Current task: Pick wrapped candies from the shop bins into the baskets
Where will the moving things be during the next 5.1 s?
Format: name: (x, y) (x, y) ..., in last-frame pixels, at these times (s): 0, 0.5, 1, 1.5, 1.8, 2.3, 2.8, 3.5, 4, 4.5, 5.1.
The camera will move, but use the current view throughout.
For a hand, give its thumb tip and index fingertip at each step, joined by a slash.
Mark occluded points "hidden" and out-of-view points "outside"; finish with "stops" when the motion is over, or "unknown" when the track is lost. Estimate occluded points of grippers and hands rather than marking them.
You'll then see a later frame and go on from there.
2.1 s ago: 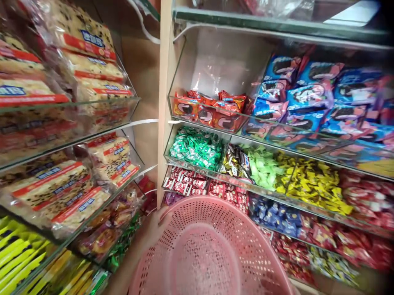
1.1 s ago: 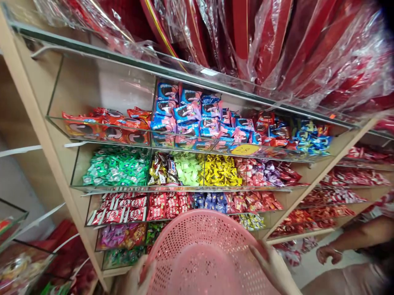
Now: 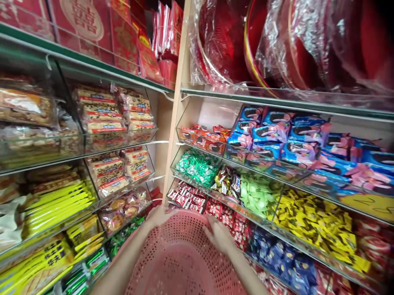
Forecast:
pink plastic basket: (182, 264) (163, 236) (166, 235) (171, 234) (176, 251) (164, 247) (164, 241) (165, 239) (166, 237) (165, 246) (164, 248)
green wrapped candy: hidden hidden hidden (191, 170) (193, 170) (163, 224) (159, 223) (160, 224) (161, 225) (158, 225) (157, 226)
green wrapped candy: hidden hidden hidden hidden hidden hidden hidden hidden (182, 171) (167, 213) (166, 226)
left hand: (178, 210)/(169, 219) (173, 193)/(164, 199) (161, 194)/(153, 204) (159, 193)/(152, 205) (160, 202)/(154, 214) (167, 195)/(159, 202) (167, 193)/(159, 199) unknown
right hand: (206, 227)/(206, 216) (185, 172)/(183, 170) (185, 172)/(185, 174) (189, 167)/(189, 172) (192, 168)/(192, 171) (162, 215)/(166, 222) (167, 215)/(167, 220) (183, 170)/(183, 170) (181, 170)/(182, 171) (168, 213)/(171, 213) (167, 224)/(168, 224)

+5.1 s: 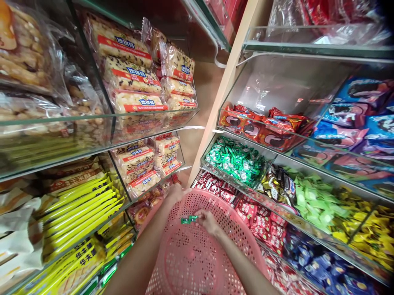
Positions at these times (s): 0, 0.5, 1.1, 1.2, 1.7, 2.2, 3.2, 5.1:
pink plastic basket: (196, 246) (197, 233) (198, 220) (198, 219) (193, 226) (198, 228) hidden hidden
green wrapped candy: hidden hidden hidden (222, 162) (200, 188) hidden hidden hidden
right hand: (194, 218)/(194, 217) (201, 205)/(197, 206) (235, 166)/(219, 161) (233, 168)/(218, 162) (204, 189)/(198, 186) (191, 214)/(188, 213) (245, 172)/(242, 174) (218, 160)/(217, 163)

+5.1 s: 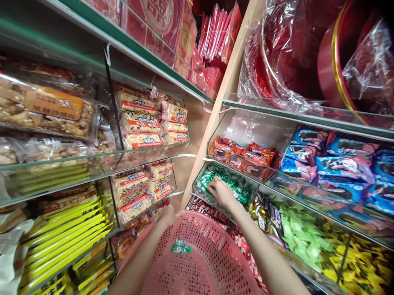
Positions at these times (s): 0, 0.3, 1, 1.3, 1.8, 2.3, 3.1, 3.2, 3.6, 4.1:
pink plastic basket: hidden (186, 269) (188, 278) (187, 275) (188, 269) (187, 273) (185, 279) (185, 279) (187, 273) (186, 271)
green wrapped candy: hidden (210, 184) (181, 243) (179, 245) hidden hidden hidden hidden hidden hidden
green wrapped candy: hidden hidden hidden hidden hidden (206, 184) (183, 241) (183, 241) (179, 242) hidden
right hand: (209, 187)/(208, 190) (208, 188)/(206, 189) (184, 248)/(183, 240) (186, 250)/(184, 234) (199, 200)/(197, 191) (207, 184)/(204, 184) (181, 245)/(179, 240) (183, 246)/(179, 238) (186, 237)/(183, 231) (214, 200)/(214, 195)

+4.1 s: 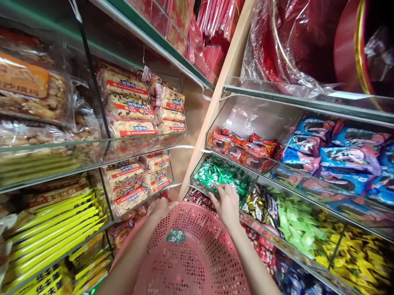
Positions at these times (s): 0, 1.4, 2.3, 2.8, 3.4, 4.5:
green wrapped candy: hidden hidden (199, 174) (182, 220) (179, 233) hidden
right hand: (211, 191)/(212, 187) (185, 210)/(184, 212) (198, 176)/(196, 174) (179, 221)/(180, 218) (193, 202)/(191, 202) (213, 178)/(209, 178)

